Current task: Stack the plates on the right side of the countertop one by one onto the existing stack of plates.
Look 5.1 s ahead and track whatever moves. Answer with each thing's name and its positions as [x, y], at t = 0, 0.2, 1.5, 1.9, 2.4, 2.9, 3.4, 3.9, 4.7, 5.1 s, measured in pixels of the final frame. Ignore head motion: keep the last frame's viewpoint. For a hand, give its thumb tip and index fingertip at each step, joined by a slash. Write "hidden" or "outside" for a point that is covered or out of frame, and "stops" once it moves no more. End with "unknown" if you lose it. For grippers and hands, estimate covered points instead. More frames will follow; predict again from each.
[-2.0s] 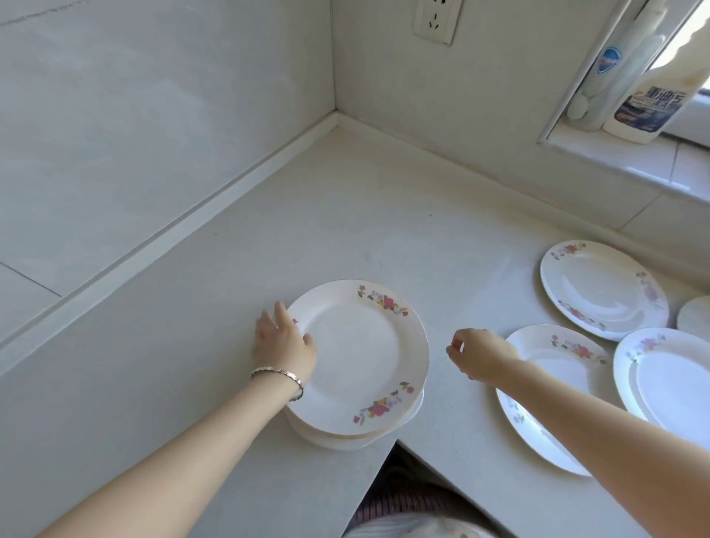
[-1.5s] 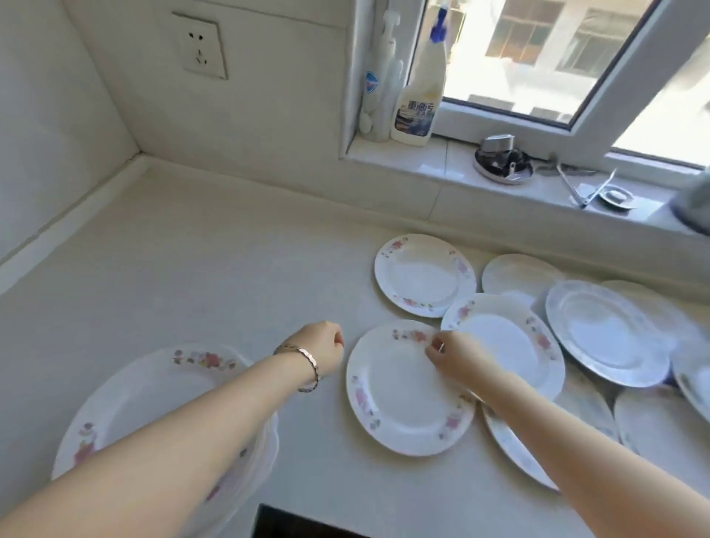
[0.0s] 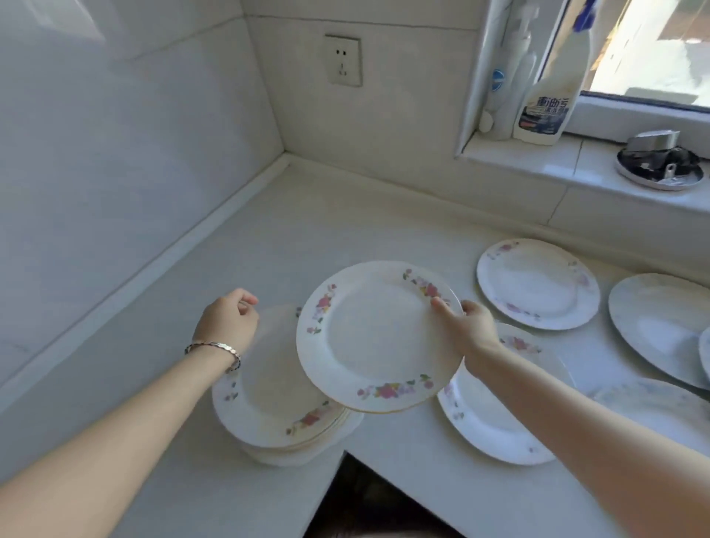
white plate with pink flowers: [379, 336] [332, 360] [263, 380] [263, 380] [263, 380] [263, 380] [263, 380] hidden hidden hidden
white plate with pink flowers: [505, 396] [505, 396] [505, 396] [494, 392] [496, 370] [346, 348] [310, 362] [292, 374] [249, 383] [249, 383]
left hand: [241, 308]/[256, 303] [189, 348]/[204, 338] [312, 322]/[325, 317] [364, 322]/[378, 322] [330, 328]/[343, 327] [203, 351]/[212, 344] [166, 366]/[180, 356] [192, 342]/[204, 334] [413, 291]/[417, 293] [394, 294]/[398, 294]
right hand: [431, 298]/[435, 310] [370, 315]/[376, 328] [516, 373]/[533, 369] [528, 384]/[562, 389] [537, 331]/[551, 340] [384, 307]/[393, 316] [346, 324]/[357, 335] [329, 338]/[352, 344] [551, 313]/[554, 323] [551, 304]/[557, 305]

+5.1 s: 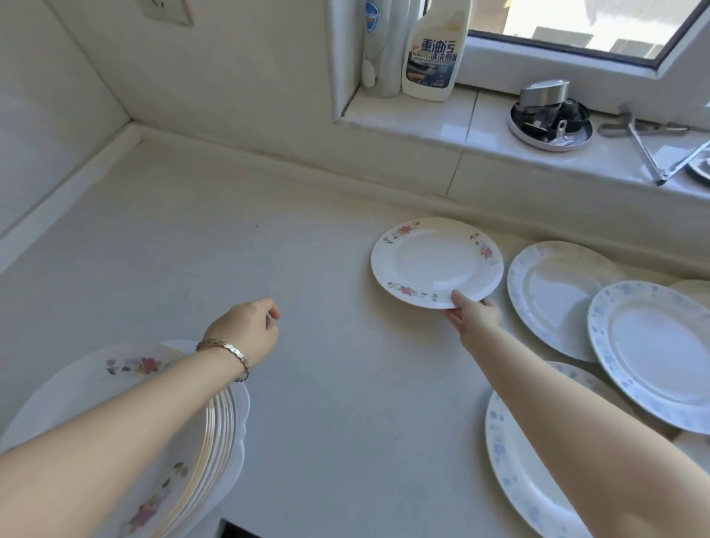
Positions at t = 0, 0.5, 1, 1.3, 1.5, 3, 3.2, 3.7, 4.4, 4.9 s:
white plate with pink flowers: [436, 263] [262, 317] [111, 443] [111, 450] [108, 452] hidden hidden hidden [10, 521] [10, 521]
white plate with blue floral rim: [659, 355] [659, 355] [659, 355] [659, 355] [659, 355] [659, 355] [678, 358] [649, 361] [204, 380] [136, 431]
left hand: [263, 316]/[274, 311] [48, 368]/[75, 347] outside outside outside [510, 366]/[509, 368] [503, 362]/[498, 359] [445, 344]/[444, 340] outside outside
right hand: [451, 294]/[459, 291] [332, 328]/[324, 316] [188, 416]/[184, 397] [193, 415]/[223, 417] [162, 405]/[211, 357] [702, 416]/[688, 425] [674, 387]/[656, 398] [669, 412]/[658, 396] [270, 385]/[262, 372] [190, 411]/[183, 406]

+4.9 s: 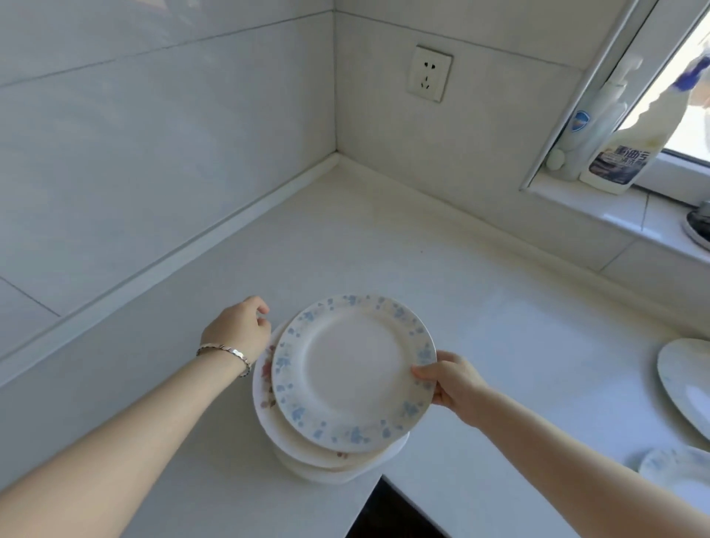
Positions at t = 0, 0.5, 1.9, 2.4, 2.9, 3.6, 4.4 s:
white plate with blue floral rim: [354, 373] [332, 381] hidden hidden [303, 368] [303, 368] hidden
white plate with orange-red flowers: outside outside outside outside outside [386, 365] [337, 375]
left hand: [253, 316]/[261, 308] [249, 313]/[256, 304] outside outside [614, 394]/[605, 393] [258, 325]/[264, 320] [237, 327]/[245, 319]
right hand: [411, 370]/[404, 364] [391, 359]/[412, 370] outside outside outside [438, 374]/[437, 371] [391, 357]/[418, 370]

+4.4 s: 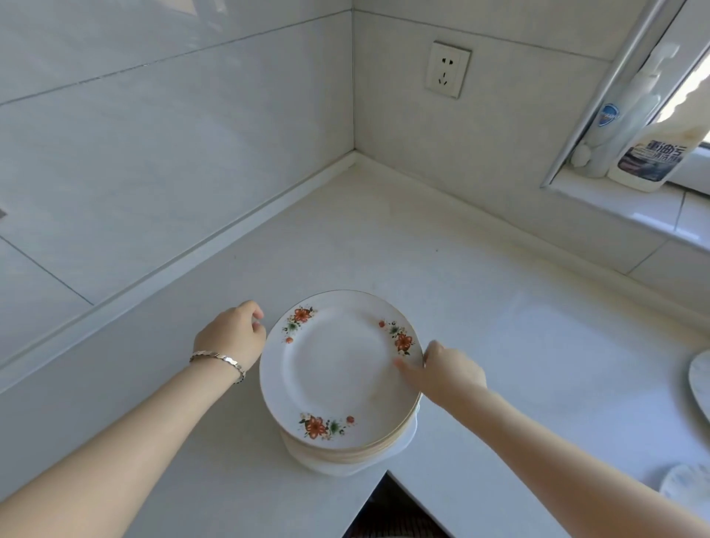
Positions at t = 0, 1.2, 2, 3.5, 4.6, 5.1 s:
white plate with orange-red flowers: [342, 369] [392, 373] hidden hidden hidden hidden
white plate with blue floral rim: [688, 490] [688, 490] outside [338, 365] [335, 373] [335, 373]
left hand: [248, 319]/[256, 312] [598, 465]/[610, 478] [645, 478]/[665, 497] [264, 334]/[255, 358] [428, 331]/[430, 327] [627, 383]/[620, 388]
right hand: [396, 354]/[424, 369] outside outside [469, 376]/[464, 383] [508, 403]/[501, 410] outside

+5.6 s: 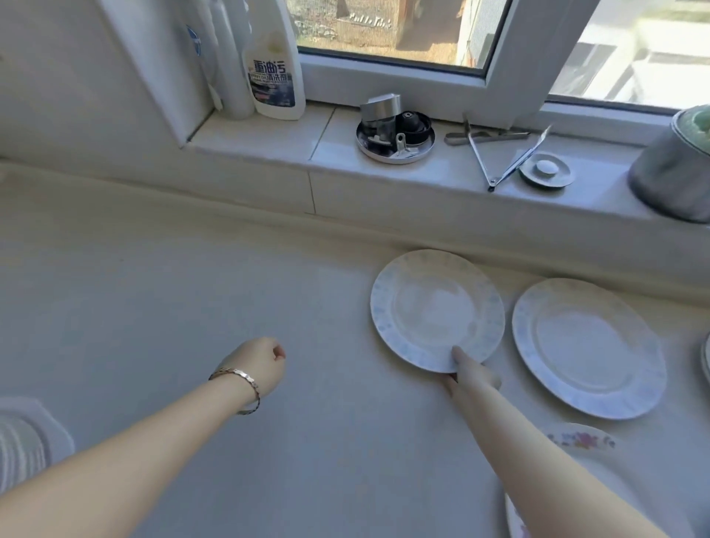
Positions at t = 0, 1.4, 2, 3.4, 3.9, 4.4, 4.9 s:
white plate with pale blue rim pattern: [437, 311] outside outside hidden hidden outside outside
white plate with pink flowers: [593, 488] [593, 488] [593, 488] [593, 488] outside [353, 502] outside
left hand: [272, 356]/[283, 359] outside outside [420, 388]/[420, 383] [375, 401]/[381, 398] [95, 430]/[118, 412] outside
right hand: [448, 352]/[455, 359] outside outside [643, 455]/[644, 469] [601, 454]/[618, 474] [428, 384]/[428, 402] outside

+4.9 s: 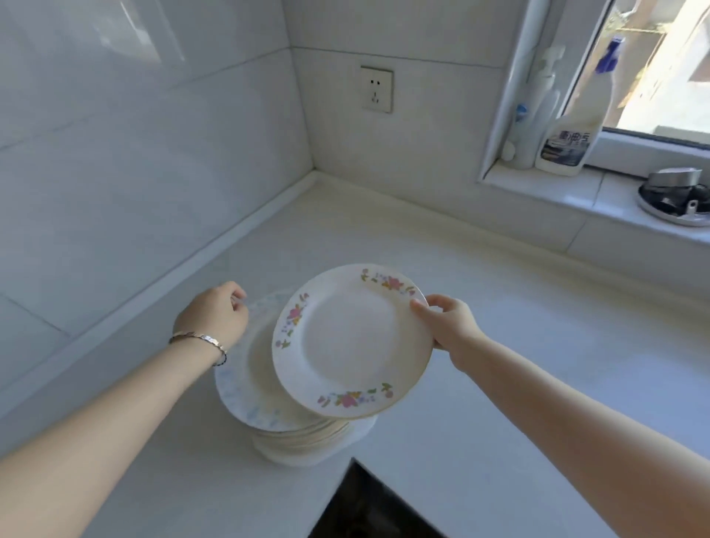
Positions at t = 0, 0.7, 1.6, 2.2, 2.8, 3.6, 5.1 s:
white plate with pink flowers: [353, 341] [274, 350] [375, 354] [375, 354] [375, 354] [375, 354] hidden
white plate with pale blue rim pattern: outside outside outside outside outside [540, 345] [294, 354]
left hand: [232, 300]/[241, 292] [215, 314]/[225, 307] [521, 327]/[524, 326] outside [700, 373]/[692, 376] [400, 288]/[402, 283] [209, 325]/[222, 317]
right hand: [412, 299]/[411, 304] [353, 324]/[371, 337] outside outside outside [628, 349]/[624, 335] [342, 335]/[361, 328]

